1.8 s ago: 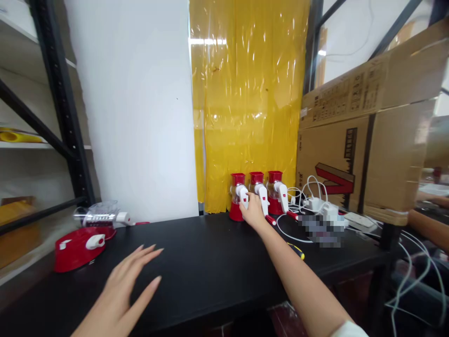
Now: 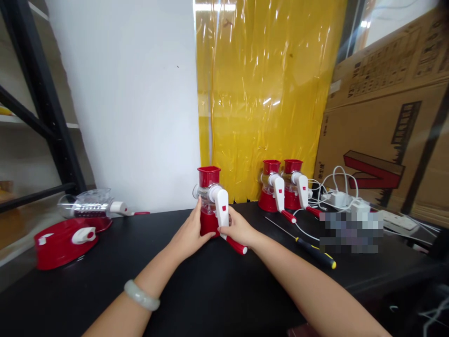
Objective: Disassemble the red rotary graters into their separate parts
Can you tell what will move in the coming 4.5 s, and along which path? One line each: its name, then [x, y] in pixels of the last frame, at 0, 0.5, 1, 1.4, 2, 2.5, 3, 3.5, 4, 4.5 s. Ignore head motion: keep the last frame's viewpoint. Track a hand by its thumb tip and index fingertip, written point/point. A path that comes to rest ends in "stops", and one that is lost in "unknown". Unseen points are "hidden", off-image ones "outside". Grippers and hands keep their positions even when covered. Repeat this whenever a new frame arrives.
red grater base with white knob: [208, 224] [204, 224] [206, 224] [206, 222] [210, 226] [215, 243] [207, 245] [205, 248] [204, 248] [208, 246]
clear plastic grater housing: [206, 195] [203, 194] [204, 194] [204, 193] [208, 195] [219, 205] [214, 207] stops
red food pusher: [209, 176] [205, 175] [206, 176] [207, 174] [211, 175] [216, 184] [213, 186] [210, 189] [209, 190] [209, 185]
white crank handle with red grip: [223, 215] [217, 217] [218, 216] [220, 216] [224, 218] [190, 239] [184, 216] [179, 215] stops
metal grating drum: hidden hidden hidden hidden hidden [220, 204] [213, 207] [208, 211] [207, 214] [210, 210]
left hand: [214, 233]/[200, 197] [214, 230]/[199, 197] [215, 230]/[199, 197] [215, 230]/[199, 197] [215, 220]/[201, 198] [204, 225]/[202, 196] [201, 222]/[197, 197] [189, 205]/[191, 202] stops
right hand: [218, 231]/[216, 211] [213, 226]/[213, 211] [216, 230]/[218, 204] [226, 207]/[226, 199] [222, 216]/[223, 207] [214, 232]/[230, 233] [211, 236]/[228, 243] [209, 218]/[219, 230] [193, 182]/[203, 188] [197, 182]/[204, 186]

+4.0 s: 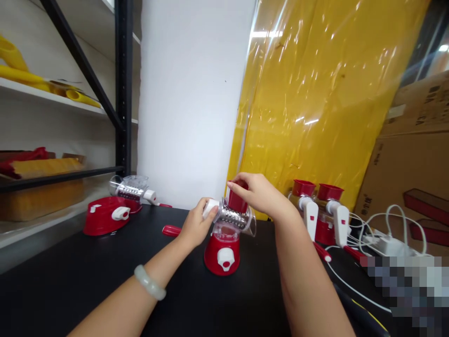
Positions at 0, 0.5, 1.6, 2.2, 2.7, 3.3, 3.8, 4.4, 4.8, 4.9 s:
red grater base with white knob: [222, 255] [225, 253] [216, 243] [217, 247] [213, 233] [214, 238] [214, 239] [213, 239] [214, 242] [217, 247]
clear plastic grater housing: [234, 218] [234, 216] [220, 201] [228, 206] [210, 196] [216, 198] [217, 199] [218, 200] [219, 201] [224, 205]
red food pusher: [238, 196] [239, 191] [242, 211] [244, 213] [234, 213] [236, 211] [236, 212] [237, 210] hidden hidden
white crank handle with red grip: [201, 215] [203, 215] [190, 214] [197, 214] [183, 212] [186, 212] [188, 212] [187, 212] [187, 212] [191, 213]
metal grating drum: [234, 219] [235, 216] [220, 203] [228, 207] [212, 197] [217, 200] [218, 201] [218, 201] [220, 203] [224, 208]
left hand: [217, 206]/[216, 206] [217, 205]/[216, 206] [201, 197]/[200, 205] [210, 201]/[205, 210] [193, 193]/[192, 205] [198, 195]/[195, 207] [200, 195]/[197, 207] [200, 196]/[197, 205] [201, 197]/[198, 206] [204, 198]/[201, 208]
right hand: [229, 183]/[235, 191] [232, 184]/[238, 190] [238, 212]/[240, 213] [240, 212]/[240, 212] [236, 211]/[233, 210] [238, 216]/[232, 209] [239, 216]/[234, 209] [241, 194]/[237, 195] [229, 209]/[228, 209] [229, 223]/[227, 214]

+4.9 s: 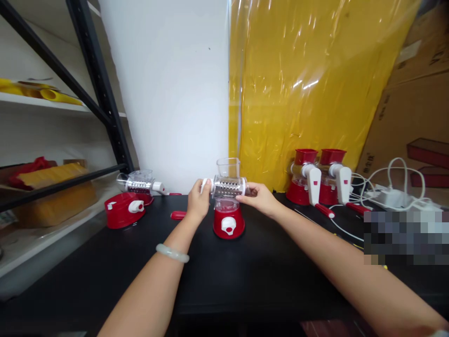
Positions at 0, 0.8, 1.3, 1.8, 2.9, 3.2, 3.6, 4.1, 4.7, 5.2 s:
red grater base with white knob: [229, 223] [233, 230] [235, 230] [236, 237] [239, 232] stops
clear plastic grater housing: [229, 185] [237, 191] [238, 190] [246, 195] [244, 191] stops
white crank handle with red grip: [199, 197] [205, 198] [206, 197] [156, 210] [200, 243] [197, 245] stops
metal grating drum: [229, 187] [238, 194] [239, 193] [248, 200] [268, 192] [270, 198] [276, 199] [273, 204] [271, 207] [268, 214]
left hand: [209, 182]/[208, 191] [216, 184]/[214, 192] [216, 183]/[213, 193] [156, 179]/[164, 194] [222, 211]/[216, 221] [219, 204]/[216, 209] [227, 200]/[225, 197] [225, 208]/[225, 203] [225, 209]/[226, 211] [225, 204]/[227, 206]
right hand: [236, 200]/[234, 192] [241, 206]/[233, 200] [242, 206]/[236, 203] [251, 207]/[244, 202] [275, 179]/[275, 187] [273, 183]/[275, 191] [274, 185]/[287, 195] [269, 188]/[278, 196] [267, 190]/[274, 200] [266, 192]/[272, 204]

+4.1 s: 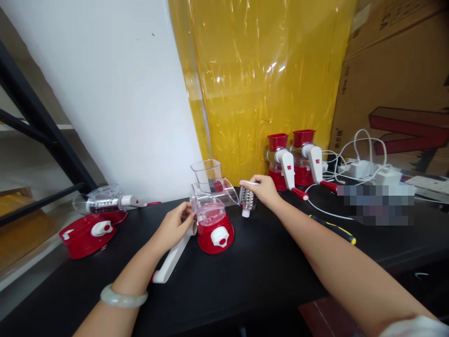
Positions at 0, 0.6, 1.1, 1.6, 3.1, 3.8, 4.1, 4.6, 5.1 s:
metal grating drum: [247, 198] [247, 202] [246, 209] [246, 210] [235, 190] stops
left hand: [196, 213]/[198, 207] [197, 215]/[199, 216] [195, 210]/[200, 210] [196, 212]/[200, 210] [206, 232]/[207, 212] [203, 233]/[204, 222] [204, 234]/[203, 224] [205, 235]/[193, 236] [209, 242]/[197, 236]
right hand: [240, 183]/[251, 189] [238, 186]/[248, 194] [239, 187]/[248, 197] [255, 177]/[245, 190] [230, 192]/[238, 183] [225, 187]/[235, 182] [224, 184]/[235, 181] [192, 131]/[198, 129] [190, 178]/[202, 168]

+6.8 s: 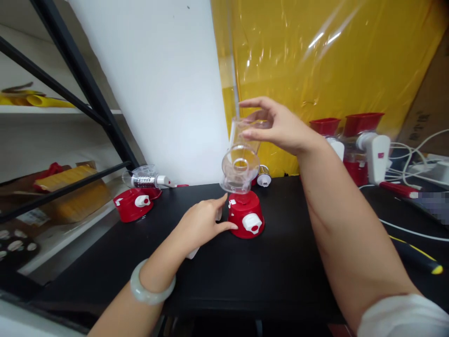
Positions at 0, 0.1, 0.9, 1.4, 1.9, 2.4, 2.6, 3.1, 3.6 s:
red grater base with white knob: [246, 216] [246, 214] [248, 214] [248, 213] [233, 193] [191, 186] [186, 187] [189, 193] [187, 191]
clear plastic grater housing: [241, 161] [250, 148] [275, 159] [275, 163] [275, 166] [264, 179] [258, 184] [251, 198] [247, 202]
left hand: [236, 228]/[230, 198] [239, 231]/[231, 188] [244, 224]/[239, 188] [245, 227]/[242, 190] [227, 204]/[219, 176] [196, 188]/[179, 176] [193, 189]/[176, 178] [181, 198]/[182, 180] [189, 193]/[194, 179]
right hand: [242, 136]/[241, 107] [253, 122]/[257, 95] [267, 136]/[270, 115] [265, 141]/[267, 119] [262, 146]/[266, 129] [252, 161]/[256, 144] [250, 170]/[251, 152] [245, 188]/[237, 167] [243, 191]/[233, 170]

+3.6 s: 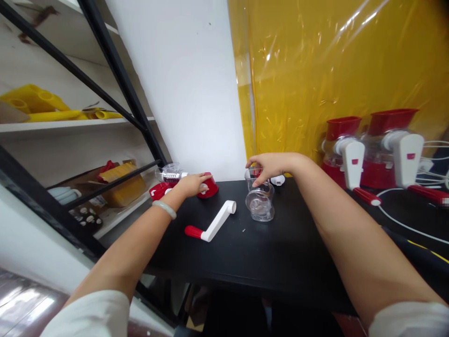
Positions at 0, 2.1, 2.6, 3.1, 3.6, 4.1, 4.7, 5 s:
black and yellow screwdriver: [418, 251] [418, 251] [418, 251] [418, 251] [373, 228] [291, 174] [314, 181] [313, 182]
red grater base with white knob: [206, 185] [198, 178] stops
clear plastic grater housing: [260, 198] [259, 173] [243, 179] [245, 185] [240, 190] [223, 179] [236, 189] [243, 191]
left hand: [208, 188]/[212, 175] [261, 207]/[244, 163] [250, 201]/[228, 166] [230, 183]/[229, 166] [231, 183]/[238, 173] [217, 171]/[215, 170] [236, 180]/[235, 180] [247, 184]/[246, 183]
right hand: [254, 187]/[247, 168] [257, 156]/[249, 163] [244, 161]/[238, 172] [247, 168]/[251, 174] [380, 234]/[397, 238] [304, 181]/[307, 176] [324, 178]/[329, 185] [321, 181]/[328, 185]

